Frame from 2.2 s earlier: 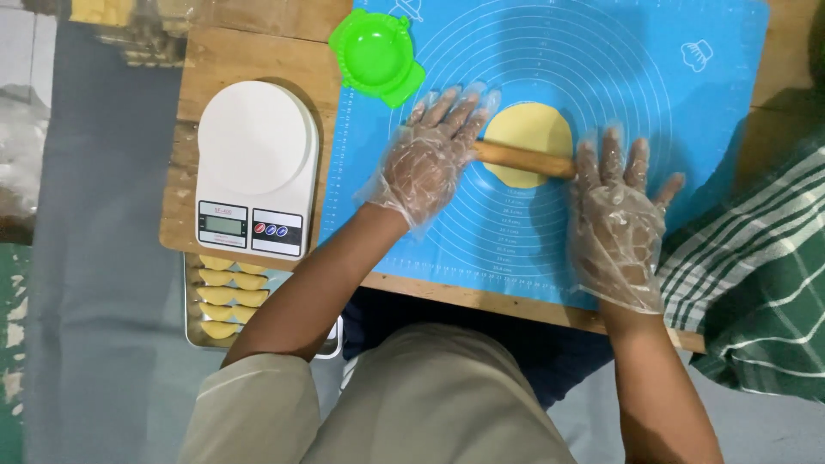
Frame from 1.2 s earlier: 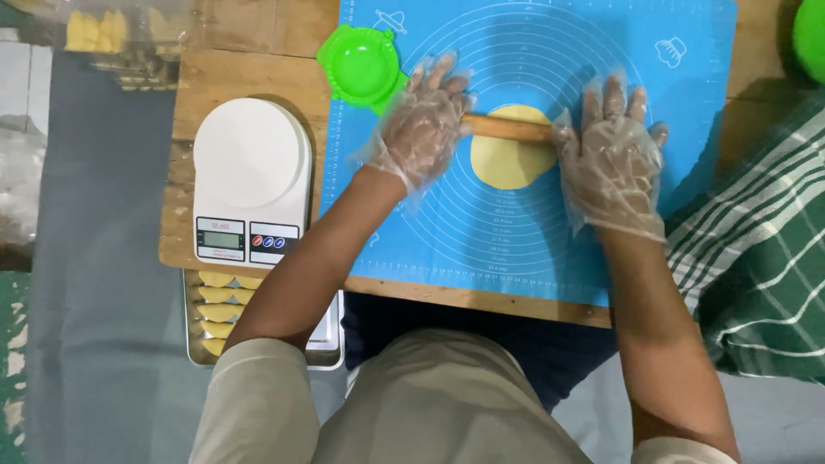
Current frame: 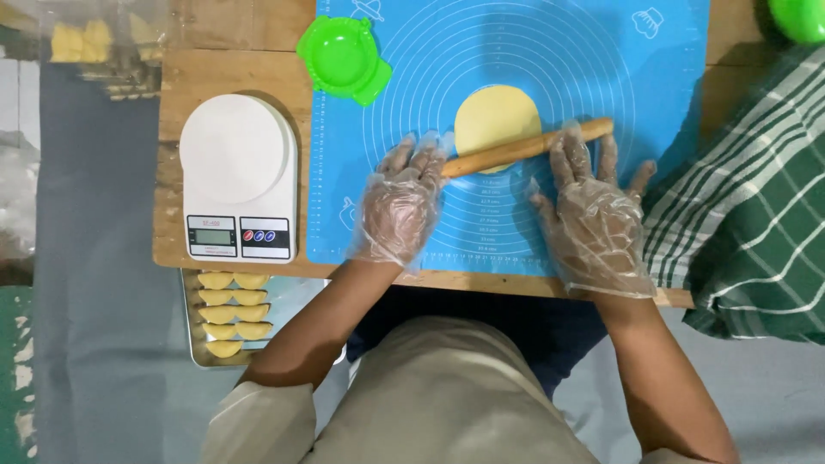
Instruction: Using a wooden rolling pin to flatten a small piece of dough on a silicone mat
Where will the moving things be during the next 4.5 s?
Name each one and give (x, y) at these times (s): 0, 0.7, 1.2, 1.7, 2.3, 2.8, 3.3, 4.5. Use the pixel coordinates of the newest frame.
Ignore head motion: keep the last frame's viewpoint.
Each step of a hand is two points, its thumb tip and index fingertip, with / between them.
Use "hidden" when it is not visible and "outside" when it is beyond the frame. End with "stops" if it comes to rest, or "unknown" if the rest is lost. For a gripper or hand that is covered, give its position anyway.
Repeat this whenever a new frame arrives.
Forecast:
wooden rolling pin: (513, 152) (497, 132) (518, 149) (530, 156) (520, 159) (497, 118) (498, 92) (506, 84)
left hand: (440, 177)/(443, 143) (480, 152)/(456, 115) (488, 173)/(493, 124) (476, 186)/(505, 142) (475, 184)/(462, 151) (455, 75)/(442, 22) (457, 20)/outside (463, 84)/(454, 57)
right hand: (538, 194)/(555, 135) (519, 64)/(530, 14) (554, 96)/(569, 50) (567, 120)/(592, 69) (567, 148)/(590, 125) (536, 108)/(555, 62) (543, 65)/(571, 15) (562, 43)/outside

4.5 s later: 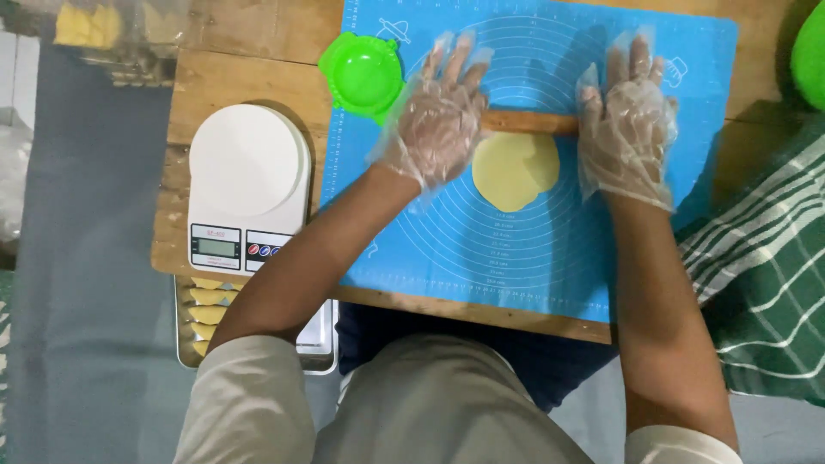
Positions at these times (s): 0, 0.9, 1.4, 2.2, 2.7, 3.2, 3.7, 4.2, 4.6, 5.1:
wooden rolling pin: (528, 122) (515, 149) (521, 131) (529, 117) (525, 130) (519, 141) (514, 158) (522, 127) (525, 112) (528, 146)
left hand: (486, 119)/(478, 89) (484, 83)/(476, 32) (487, 44)/outside (465, 23)/(475, 33) (491, 28)/outside (488, 63)/(481, 18) (483, 108)/(480, 61) (493, 50)/(491, 6) (508, 68)/(477, 74) (489, 153)/(475, 118)
right hand: (589, 89)/(619, 43) (560, 93)/(601, 50) (579, 62)/(623, 24) (595, 24)/outside (579, 48)/(618, 11) (564, 75)/(601, 36) (544, 115)/(575, 66) (572, 52)/(604, 10) (591, 28)/(613, 3) (576, 87)/(607, 47)

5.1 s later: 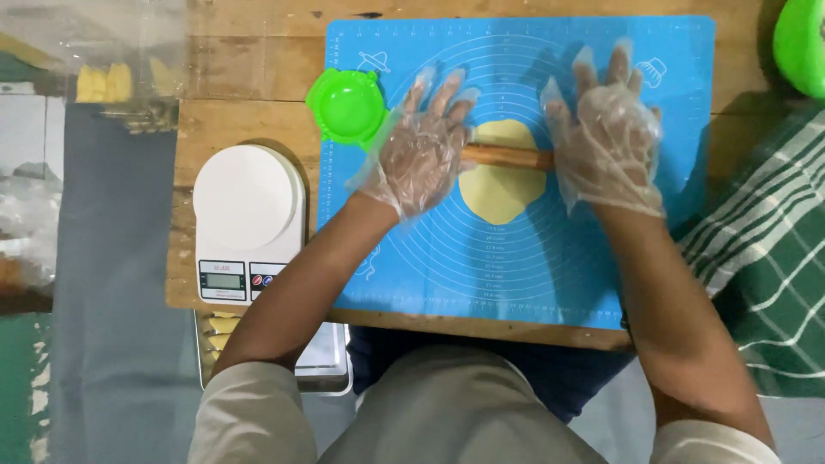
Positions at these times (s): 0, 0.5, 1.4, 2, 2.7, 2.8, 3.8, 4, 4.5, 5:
wooden rolling pin: (513, 157) (521, 168) (527, 147) (517, 187) (517, 209) (518, 201) (512, 205) (520, 175) (517, 234) (520, 173)
flat piece of yellow dough: (503, 173) (504, 174) (504, 173) (506, 174) (507, 175) (507, 175) (506, 170) (510, 156) (503, 172) (504, 177)
left hand: (475, 167)/(459, 134) (505, 138)/(505, 82) (513, 101)/(511, 43) (479, 182)/(493, 129) (484, 196)/(486, 152) (490, 177)/(494, 132) (472, 179)/(481, 126) (493, 127)/(490, 80) (449, 241)/(458, 199) (478, 178)/(480, 145)
right hand: (552, 97)/(579, 55) (555, 133)/(587, 91) (569, 92)/(604, 45) (532, 180)/(574, 132) (523, 238)/(559, 191) (527, 222)/(565, 174) (531, 224)/(550, 177) (542, 167)/(570, 119) (518, 272)/(543, 217) (562, 136)/(591, 89)

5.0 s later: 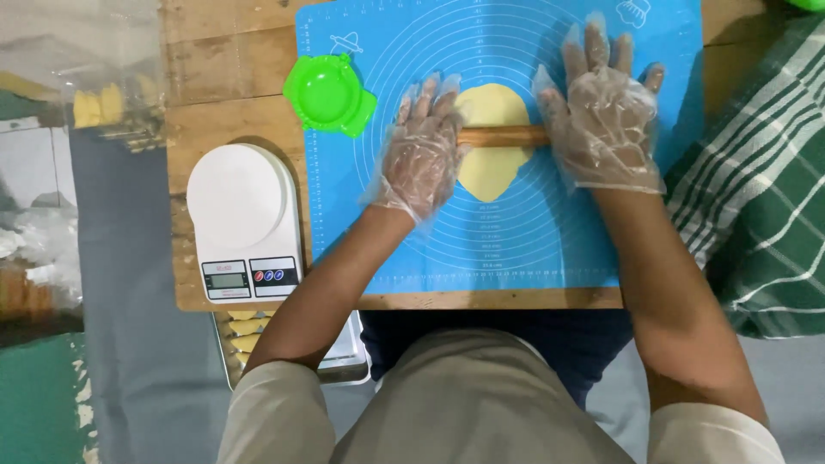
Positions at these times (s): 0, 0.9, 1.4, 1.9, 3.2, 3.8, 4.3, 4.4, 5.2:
wooden rolling pin: (508, 135) (534, 212) (519, 235) (515, 249) (517, 243) (511, 242) (513, 245) stops
flat piece of yellow dough: (491, 142) (491, 142) (488, 142) (486, 143) (567, 62) (497, 117) (497, 116) (495, 116) (488, 119)
left hand: (466, 147)/(465, 112) (445, 165)/(455, 138) (492, 102)/(482, 92) (461, 129)/(428, 115) (528, 69)/(535, 82) (454, 135)/(466, 142) (481, 156)/(497, 119) (498, 158)/(503, 105) (497, 188)/(503, 133)
right hand: (545, 88)/(570, 35) (545, 232)/(566, 195) (558, 238)/(559, 220) (551, 254)/(547, 225) (550, 249)/(550, 221) (539, 258)/(548, 230) (539, 254)/(552, 227) (537, 254)/(553, 227) (540, 260)/(548, 231)

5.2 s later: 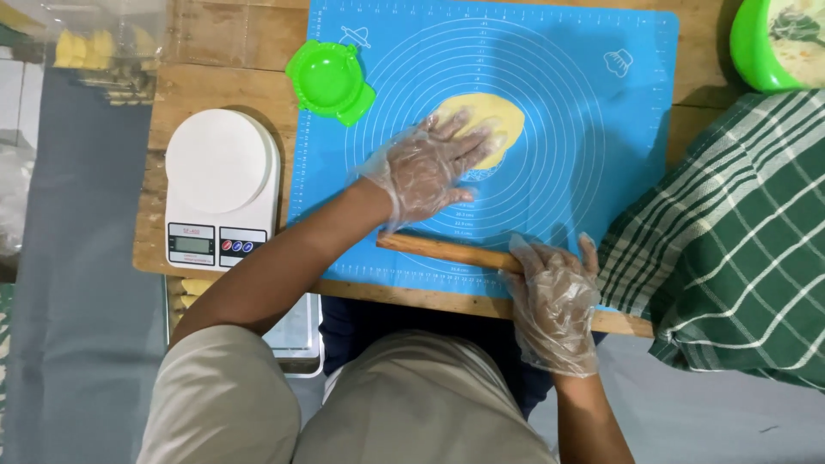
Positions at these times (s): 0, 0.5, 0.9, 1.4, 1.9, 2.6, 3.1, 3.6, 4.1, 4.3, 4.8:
wooden rolling pin: (485, 258) (484, 148) (473, 114) (475, 118) (478, 126) (474, 119) (474, 117) (475, 118) (475, 120) (477, 120) (477, 127)
left hand: (477, 195)/(490, 147) (431, 161)/(433, 144) (433, 114)/(429, 78) (442, 126)/(449, 85) (436, 137)/(454, 93) (484, 174)/(498, 138) (496, 171)/(504, 125) (503, 170)/(514, 121) (494, 172)/(496, 127) (471, 135)/(477, 89) (442, 139)/(481, 109)
right hand: (506, 271)/(518, 244) (515, 151)/(535, 134) (506, 75)/(512, 68) (513, 77)/(512, 38) (518, 99)/(521, 54) (513, 78)/(518, 33) (514, 78)/(516, 34) (514, 81)/(514, 34) (514, 83)/(518, 40) (514, 83)/(518, 42) (515, 101)/(523, 56)

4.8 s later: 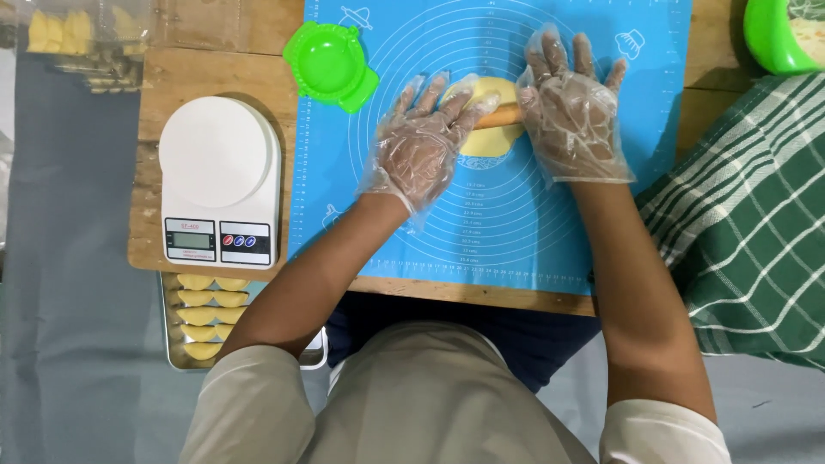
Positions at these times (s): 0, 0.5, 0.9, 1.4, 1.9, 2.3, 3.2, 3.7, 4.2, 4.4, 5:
wooden rolling pin: (485, 117) (487, 127) (484, 148) (487, 112) (489, 104) (491, 115) (489, 127) (483, 130) (463, 135) (456, 149) (487, 153)
left hand: (450, 131)/(490, 99) (440, 147)/(482, 113) (431, 156)/(440, 127) (441, 119)/(447, 82) (457, 94)/(461, 65) (450, 111)/(467, 83) (426, 127)/(470, 98) (435, 131)/(437, 111) (411, 129)/(429, 108) (411, 112)/(433, 112) (473, 107)/(505, 80)
right hand: (524, 90)/(531, 43) (523, 120)/(542, 68) (516, 173)/(544, 121) (550, 89)/(557, 76) (535, 64)/(553, 17) (542, 95)/(554, 49) (536, 124)/(558, 77) (538, 121)/(549, 73) (517, 133)/(528, 101) (502, 176)/(513, 157) (486, 192)/(542, 147)

